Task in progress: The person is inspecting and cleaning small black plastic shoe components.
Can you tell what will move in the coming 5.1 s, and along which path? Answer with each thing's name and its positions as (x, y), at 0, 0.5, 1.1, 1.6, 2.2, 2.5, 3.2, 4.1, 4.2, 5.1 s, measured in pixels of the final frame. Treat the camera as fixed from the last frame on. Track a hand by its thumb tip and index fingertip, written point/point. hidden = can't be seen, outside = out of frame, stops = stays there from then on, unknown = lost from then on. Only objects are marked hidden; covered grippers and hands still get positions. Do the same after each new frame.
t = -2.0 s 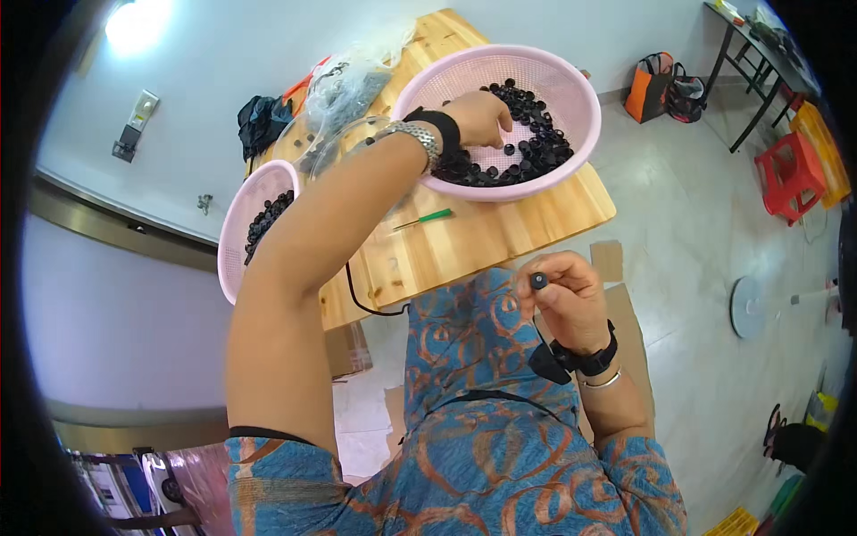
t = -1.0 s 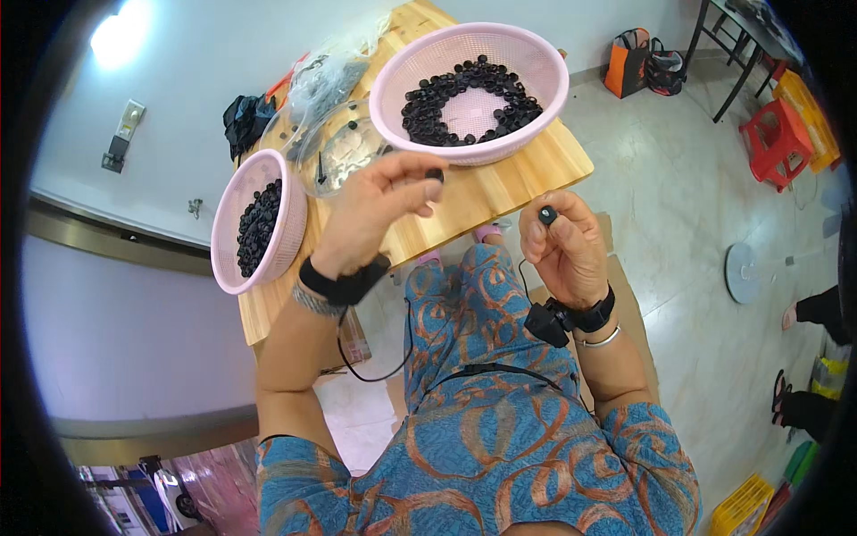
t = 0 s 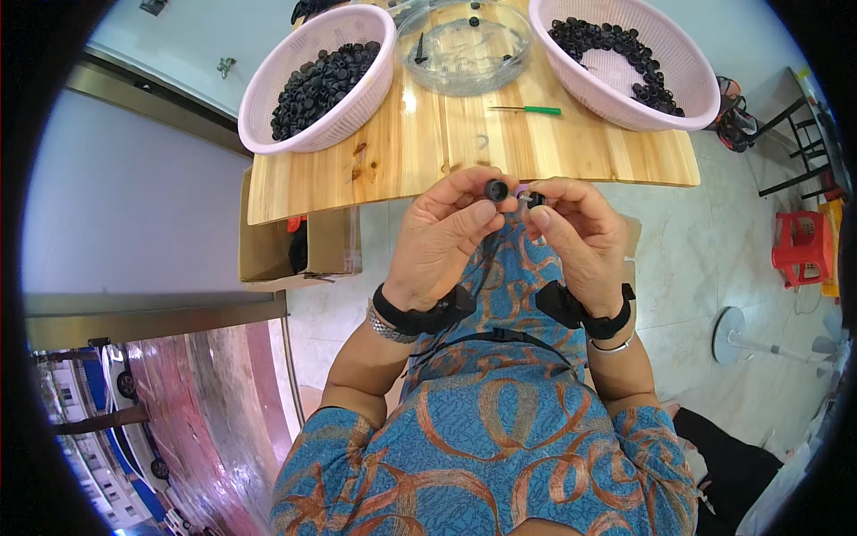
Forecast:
small black plastic insert with spring: (536, 200) (535, 198) (533, 204) (527, 205) (527, 207) (529, 207) (527, 227) (514, 269) (515, 266) (534, 263)
round black plastic cap: (495, 190) (509, 191) (505, 194) (510, 202) (505, 201) (506, 201) (522, 225) (512, 269) (512, 265) (532, 263)
left hand: (482, 203)/(493, 170) (493, 202)/(503, 174) (487, 201)/(505, 178) (493, 211)/(505, 186) (488, 206)/(503, 184) (490, 210)/(500, 188) (508, 237)/(515, 213) (500, 268)/(515, 257) (500, 264)/(514, 253) (520, 250)/(534, 253)
right hand: (538, 218)/(536, 186) (539, 217)/(537, 185) (538, 218)/(537, 194) (533, 221)/(534, 202) (534, 225)/(539, 201) (539, 226)/(545, 208) (540, 249)/(555, 237) (527, 293)/(520, 258) (527, 291)/(520, 255) (534, 277)/(544, 251)

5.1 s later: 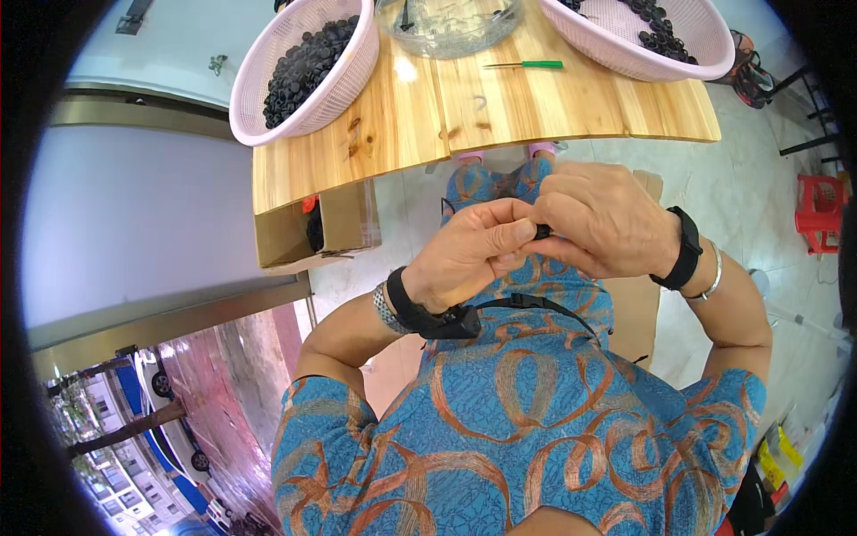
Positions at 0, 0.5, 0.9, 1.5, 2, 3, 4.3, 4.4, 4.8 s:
small black plastic insert with spring: (542, 230) (537, 220) (538, 213) (509, 163) (500, 173) (410, 145) (443, 136) (449, 142) (448, 126)
round black plastic cap: (540, 230) (534, 220) (536, 213) (507, 163) (497, 171) (410, 145) (442, 137) (448, 142) (446, 126)
small green-handled screwdriver: (526, 64) (526, 64) (526, 64) (526, 64) (526, 64) hidden (485, 146) stops
left hand: (526, 217)/(543, 219) (511, 209)/(538, 211) (507, 201)/(539, 211) (485, 172)/(501, 150) (482, 181)/(491, 154) (386, 146)/(417, 128) (416, 127)/(455, 124) (420, 130)/(459, 129) (419, 125)/(456, 115)
right hand: (543, 246)/(551, 218) (541, 248)/(533, 220) (552, 235)/(533, 215) (532, 197)/(539, 145) (513, 190)/(521, 162) (497, 114)/(491, 104) (497, 161)/(487, 144) (502, 162)/(489, 147) (487, 154)/(475, 136)

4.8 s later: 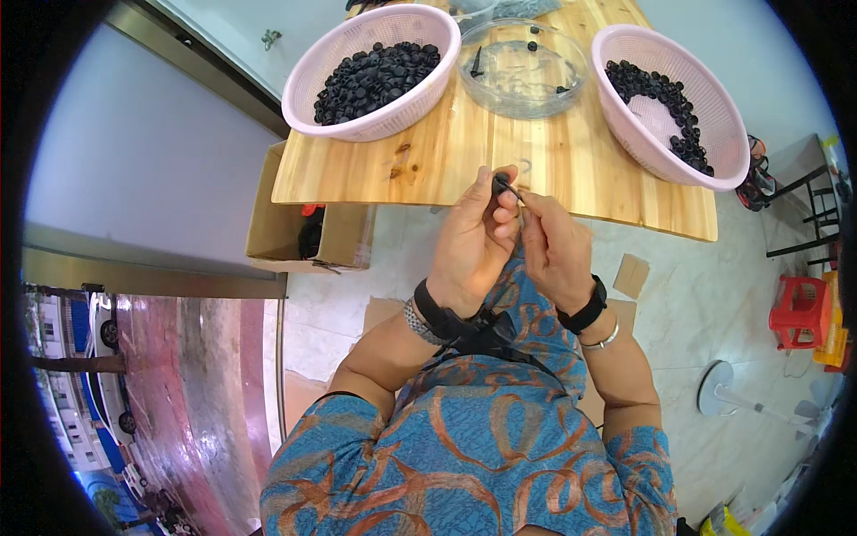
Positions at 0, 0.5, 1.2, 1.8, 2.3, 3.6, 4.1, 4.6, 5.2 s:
small black plastic insert with spring: (501, 181) (488, 178) (514, 231) (534, 240) (567, 237) (555, 260) (568, 265) (556, 266) (555, 266)
round black plastic cap: (499, 181) (487, 178) (507, 229) (524, 236) (535, 236) (538, 261) (533, 261) (539, 266) (532, 256)
small green-handled screwdriver: (529, 210) (584, 159) (582, 176) stops
left hand: (477, 172)/(510, 174) (468, 173)/(486, 165) (508, 243)/(507, 209) (521, 253)/(518, 228) (531, 251)/(530, 223) (544, 273)/(549, 249) (536, 277)/(535, 242) (537, 276)/(542, 255) (538, 270)/(544, 257)
right hand: (527, 215)/(522, 197) (590, 163)/(588, 158) (526, 244)/(525, 222) (538, 249)/(551, 238) (565, 253)/(574, 233) (563, 268)/(551, 251) (576, 275)/(566, 260) (556, 276)/(558, 258) (551, 279)/(558, 259)

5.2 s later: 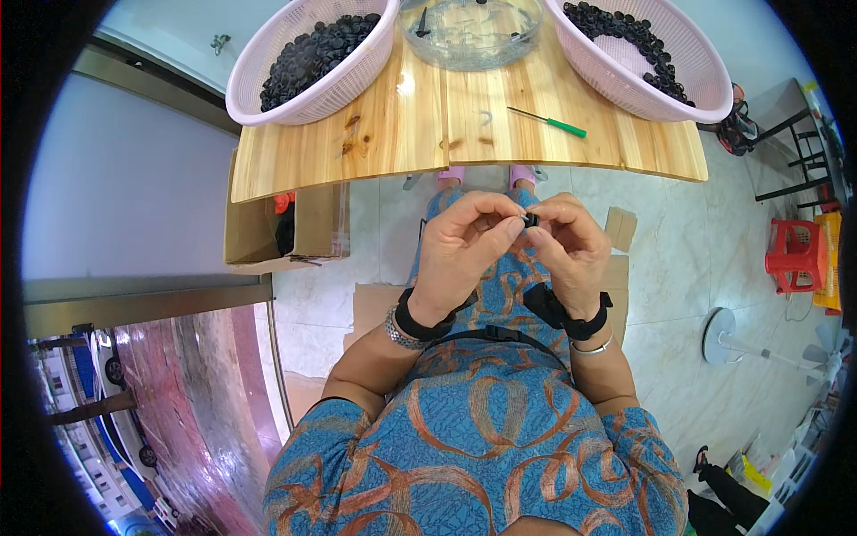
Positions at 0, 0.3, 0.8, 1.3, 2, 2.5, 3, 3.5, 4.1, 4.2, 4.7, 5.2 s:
small black plastic insert with spring: (530, 220) (528, 221) (531, 220) (519, 214) (511, 209) (504, 212) (504, 212) (510, 211) (511, 212) (512, 213) (506, 214) (510, 239)
round black plastic cap: (502, 212) (497, 206) (490, 198) (482, 205) (484, 201) (489, 207) (490, 208) (494, 206) (497, 208) (498, 208) (501, 212) (507, 237)
left hand: (511, 226)/(516, 211) (510, 225)/(515, 209) (471, 205)/(488, 181) (462, 203)/(484, 193) (471, 213)/(485, 186) stops
right hand: (528, 235)/(533, 212) (525, 236)/(535, 211) (528, 232)/(539, 212) (520, 227)/(528, 208) (510, 222)/(520, 203) (505, 228)/(520, 214) (509, 230)/(527, 221) (511, 224)/(535, 219) (515, 227)/(533, 218) (516, 228)/(533, 217) (514, 233)/(533, 223) (511, 258)/(522, 231)

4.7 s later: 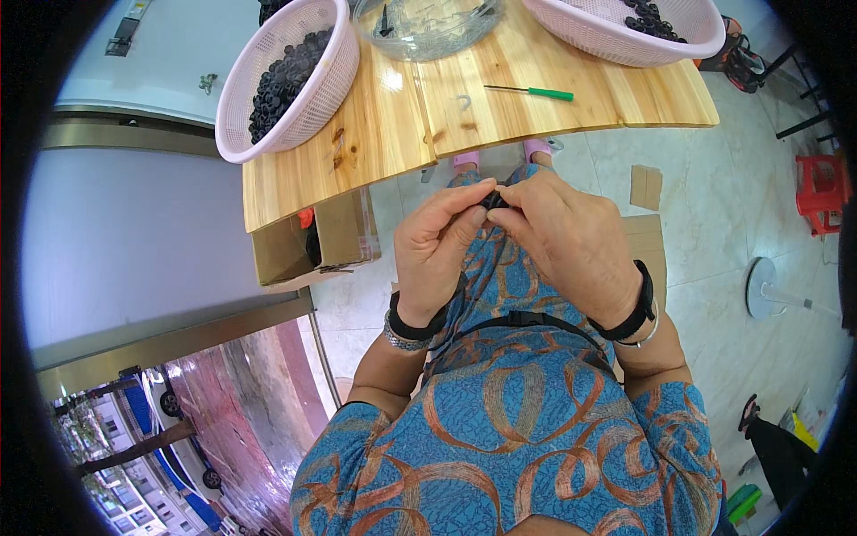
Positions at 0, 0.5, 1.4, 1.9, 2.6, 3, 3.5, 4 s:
small black plastic insert with spring: (497, 201) (506, 225) (489, 220) (477, 206) (459, 176) (297, 112) hidden hidden
round black plastic cap: (491, 200) (503, 224) (486, 219) (475, 205) (457, 177) (297, 112) hidden hidden
left hand: (479, 212)/(485, 185) (488, 231)/(498, 206) (464, 221)/(481, 196) (452, 209)/(470, 188) (439, 188)/(447, 162) (293, 129)/(292, 103) outside (353, 1)/outside
right hand: (506, 220)/(525, 206) (508, 247)/(517, 215) (495, 232)/(498, 219) (494, 200)/(485, 199) (478, 176)/(456, 170) (476, 154)/(455, 134) (526, 160)/(514, 139) (574, 145)/(568, 127)

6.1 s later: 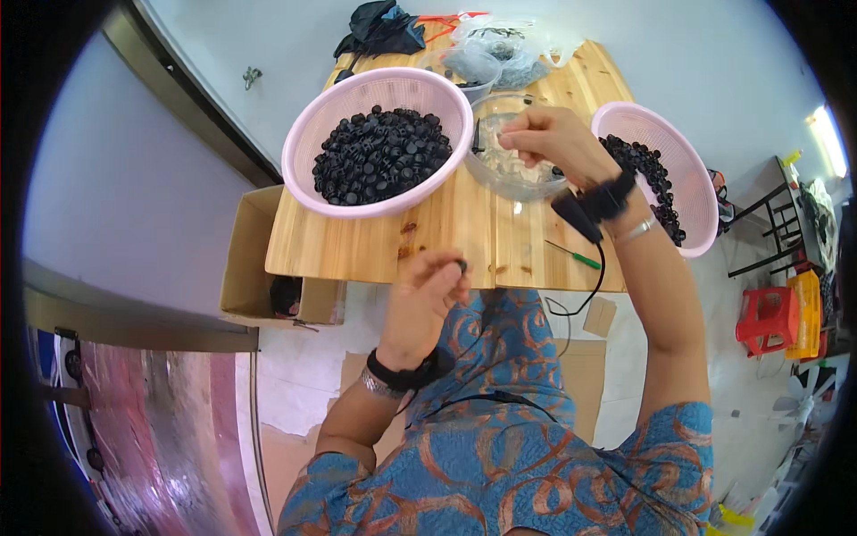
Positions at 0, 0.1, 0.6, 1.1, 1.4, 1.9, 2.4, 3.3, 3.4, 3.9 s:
small round black plastic insert: (461, 267) (467, 239) (497, 258) (528, 278) (532, 281) (548, 297) (558, 304) (564, 287) (562, 285) (563, 295)
tiny metal spring: (498, 135) (505, 178) (519, 260) (544, 279) (561, 283) (562, 299) (567, 304) (565, 285) (562, 284) (564, 294)
left hand: (451, 273)/(458, 261) (457, 242)/(464, 225) (508, 267)/(514, 253) (522, 284)/(523, 262) (527, 293)/(530, 268) (545, 310)/(543, 286) (555, 318)/(551, 293) (558, 292)/(561, 273) (552, 289)/(558, 273) (557, 304)/(564, 284)
right hand: (508, 137)/(509, 142) (518, 181)/(516, 186) (526, 271)/(529, 270) (550, 289)/(551, 271) (572, 288)/(570, 272) (575, 305)/(572, 294) (584, 313)/(583, 306) (620, 294)/(620, 275) (658, 263)/(658, 247) (656, 197)/(656, 194)

